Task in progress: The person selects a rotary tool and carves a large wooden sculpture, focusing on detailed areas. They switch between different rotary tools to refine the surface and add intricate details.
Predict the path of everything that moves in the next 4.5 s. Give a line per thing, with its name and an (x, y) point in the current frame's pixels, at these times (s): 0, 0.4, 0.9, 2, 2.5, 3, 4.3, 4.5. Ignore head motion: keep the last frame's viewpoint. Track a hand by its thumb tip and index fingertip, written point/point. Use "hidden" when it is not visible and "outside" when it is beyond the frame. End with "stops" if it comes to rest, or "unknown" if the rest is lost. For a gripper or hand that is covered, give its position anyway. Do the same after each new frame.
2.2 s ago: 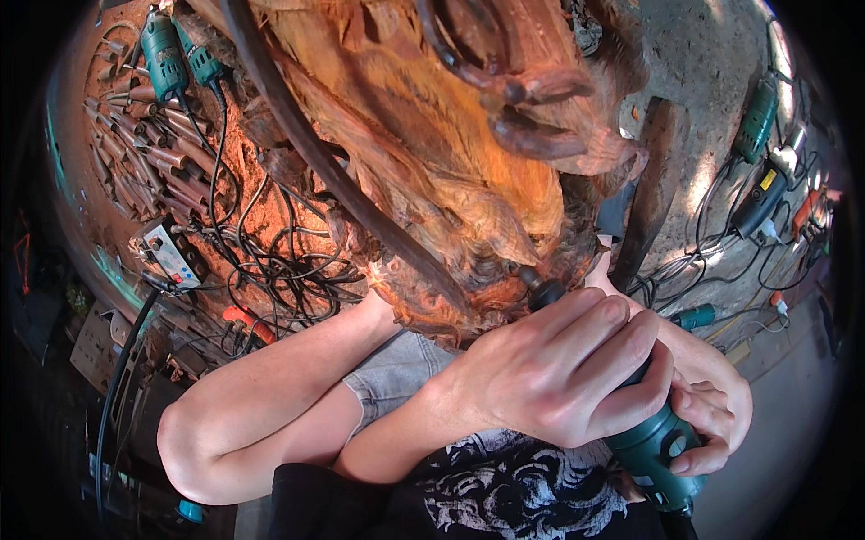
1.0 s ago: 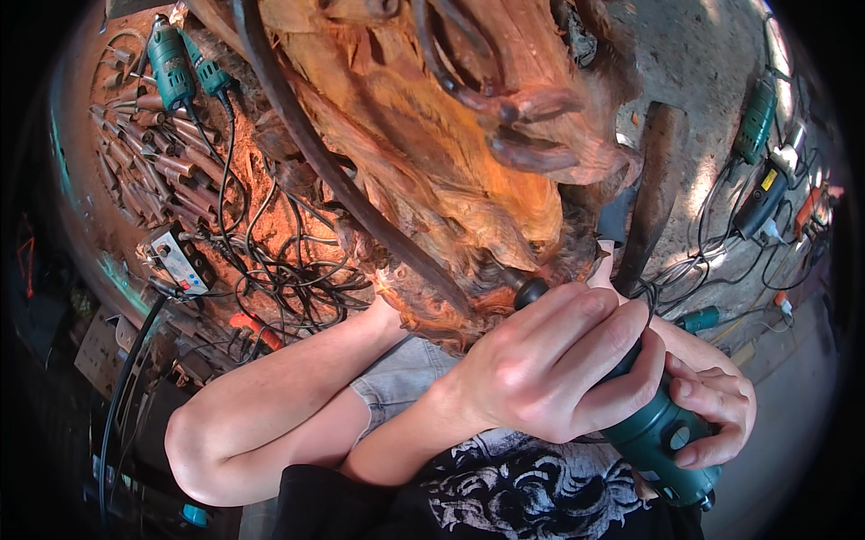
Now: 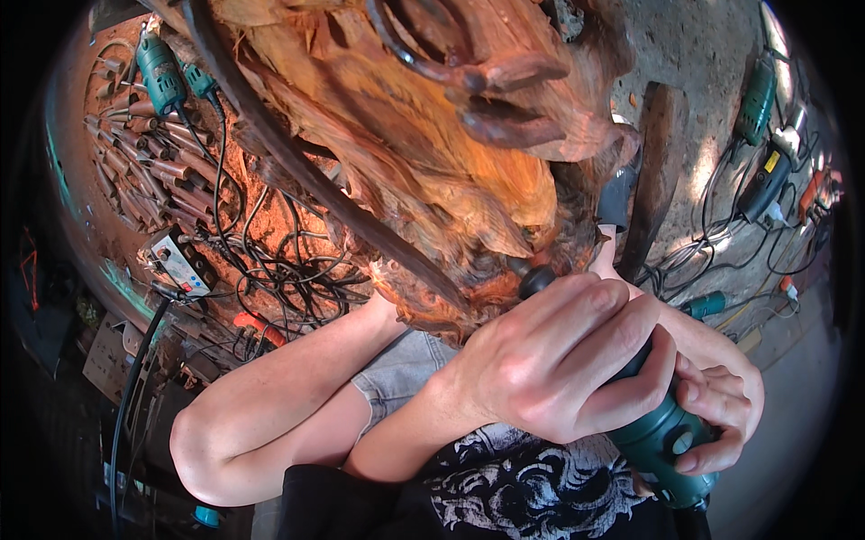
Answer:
left hand: (630, 359)/(649, 341) (630, 358)/(649, 338) (633, 349)/(652, 336) (626, 337)/(647, 319) (626, 338)/(646, 323) stops
right hand: (628, 459)/(676, 451) (634, 471)/(675, 448) (631, 474)/(685, 455) (631, 463)/(686, 435) (638, 446)/(685, 431) (618, 467)/(690, 440) stops

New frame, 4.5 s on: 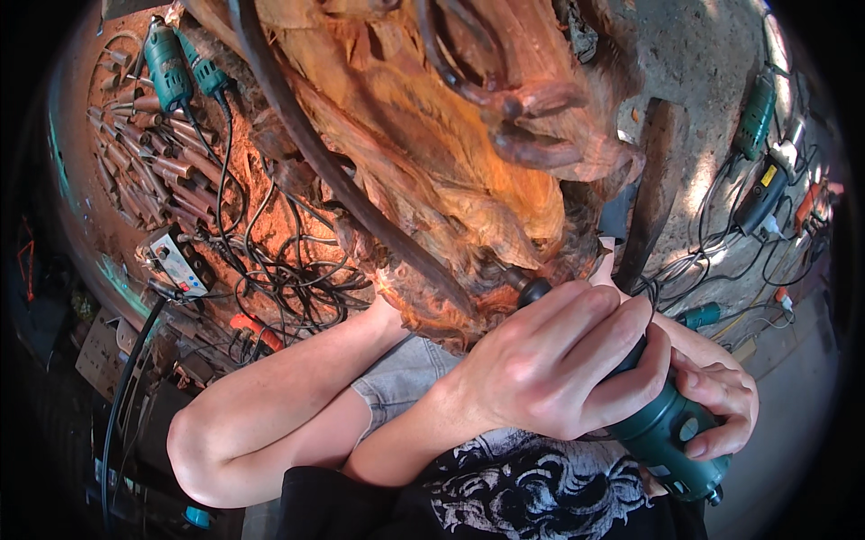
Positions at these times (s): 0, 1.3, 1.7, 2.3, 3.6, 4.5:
left hand: (630, 349)/(648, 336) (629, 349)/(656, 321) (634, 357)/(654, 339) (616, 366)/(636, 341) (617, 371)/(634, 351) (625, 361)/(633, 347)
right hand: (630, 454)/(687, 440) (636, 456)/(685, 434) (641, 449)/(684, 440) (619, 439)/(666, 458) (615, 479)/(661, 476) (618, 490)/(670, 468)

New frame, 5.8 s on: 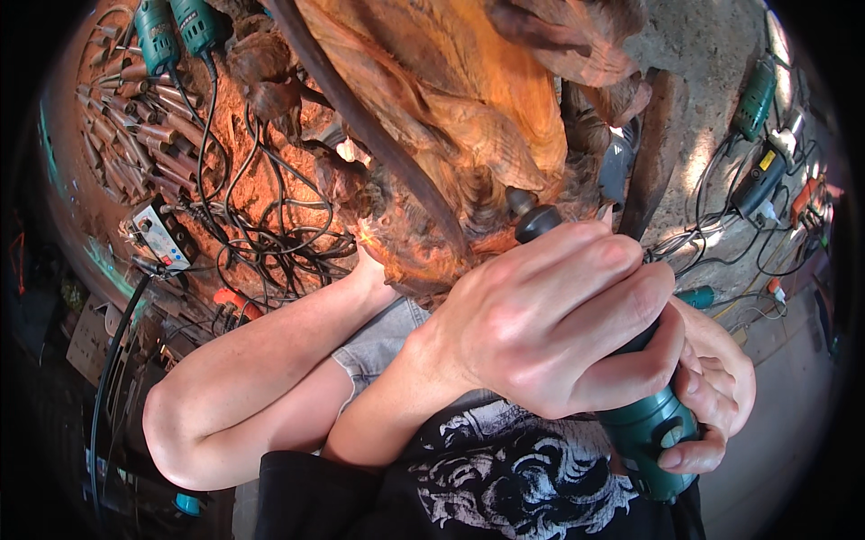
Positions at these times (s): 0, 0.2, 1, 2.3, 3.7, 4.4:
green corded rotary tool: (635, 397) (636, 395) (638, 395) (640, 394) (643, 384) (645, 383)
left hand: (638, 338)/(647, 315) (635, 333)/(650, 311) (636, 331)/(647, 317) (637, 329)/(651, 309) (630, 320)/(646, 291) (628, 320)/(647, 296)
right hand: (597, 401)/(653, 459) (595, 390)/(653, 461) (626, 406)/(658, 453) (609, 436)/(682, 446) (624, 446)/(672, 445) (640, 446)/(691, 440)

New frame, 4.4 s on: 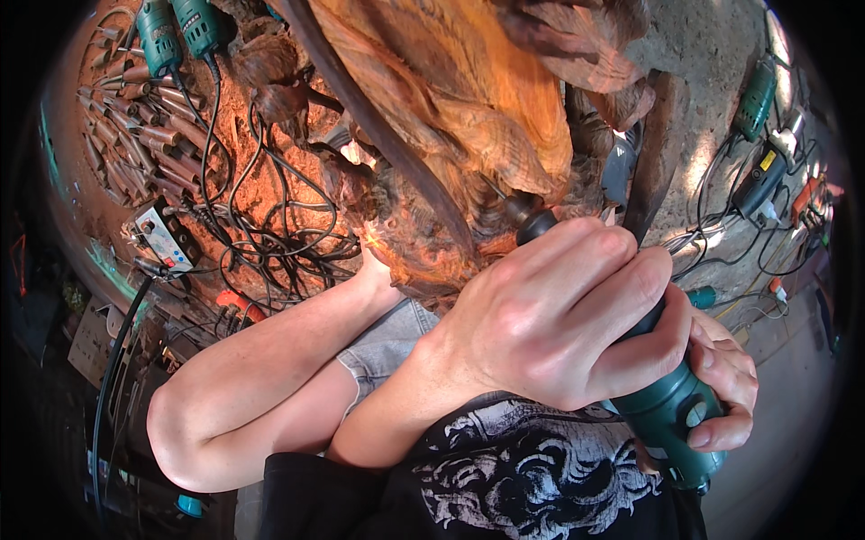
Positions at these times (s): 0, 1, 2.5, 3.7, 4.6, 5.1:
green corded rotary tool: (649, 383) (668, 352) (659, 327) stops
left hand: (632, 322)/(651, 298) (656, 299)/(656, 284) (650, 278)/(651, 272) stops
right hand: (643, 446)/(694, 440) (739, 399)/(764, 334) (658, 397)/(701, 313) (661, 403)/(700, 317) stops

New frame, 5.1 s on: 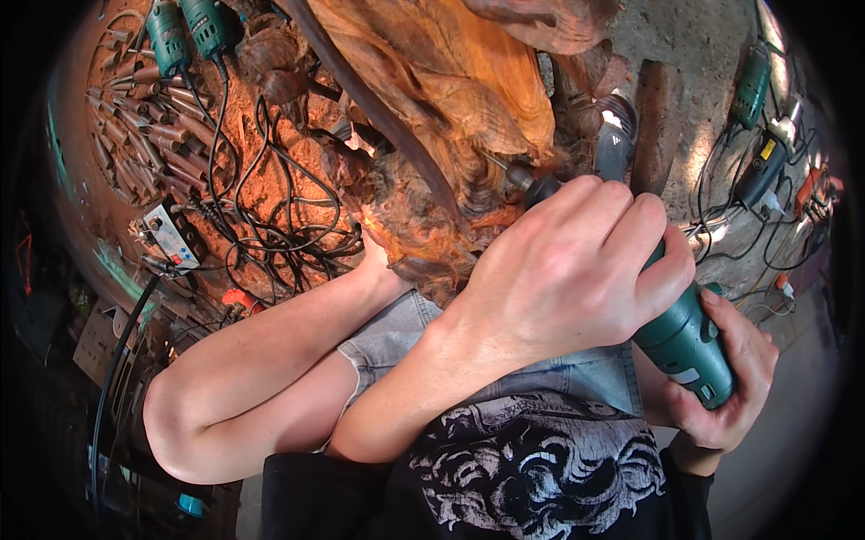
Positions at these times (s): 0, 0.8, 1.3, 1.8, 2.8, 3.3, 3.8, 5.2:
green corded rotary tool: (660, 313) (650, 299) (656, 315) (638, 351) (580, 367) (592, 369) (593, 370) (668, 400)
left hand: (639, 256)/(646, 246) (617, 246)/(644, 230) (621, 275)/(662, 241) (616, 331)/(678, 326) (554, 342)/(594, 340) (572, 342)/(610, 337) (574, 341)/(612, 336) (663, 370)/(698, 367)
right hand: (663, 391)/(700, 300) (667, 382)/(696, 289) (666, 399)/(704, 316) (683, 395)/(692, 347) outside outside outside (686, 479)/(709, 417)

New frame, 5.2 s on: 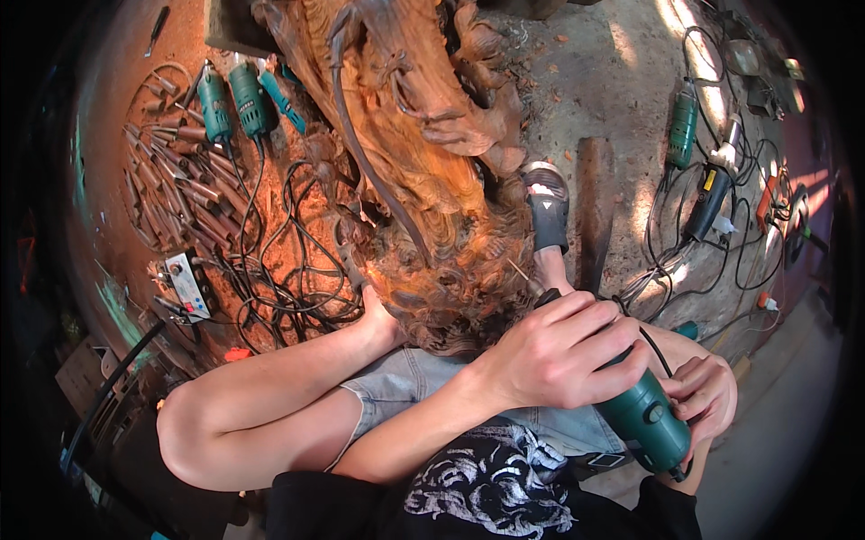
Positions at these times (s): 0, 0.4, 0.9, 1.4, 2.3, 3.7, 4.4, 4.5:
green corded rotary tool: (624, 391) (627, 303) (595, 332) (576, 330) (582, 332) (667, 354) (667, 165) (649, 156)
left hand: (608, 362)/(633, 347) (603, 279)/(620, 258) (587, 295)/(582, 292) (565, 291)/(562, 288) (570, 292)/(569, 289) (661, 317)/(662, 304) (660, 245)/(680, 225) (649, 256)/(669, 236)
right hand: (675, 470)/(674, 400) (628, 353)/(658, 278) (610, 388)/(619, 314) (588, 392)/(603, 309) (596, 390)/(607, 311) (717, 397)/(737, 331) (633, 207)/(645, 183) (628, 185)/(638, 170)

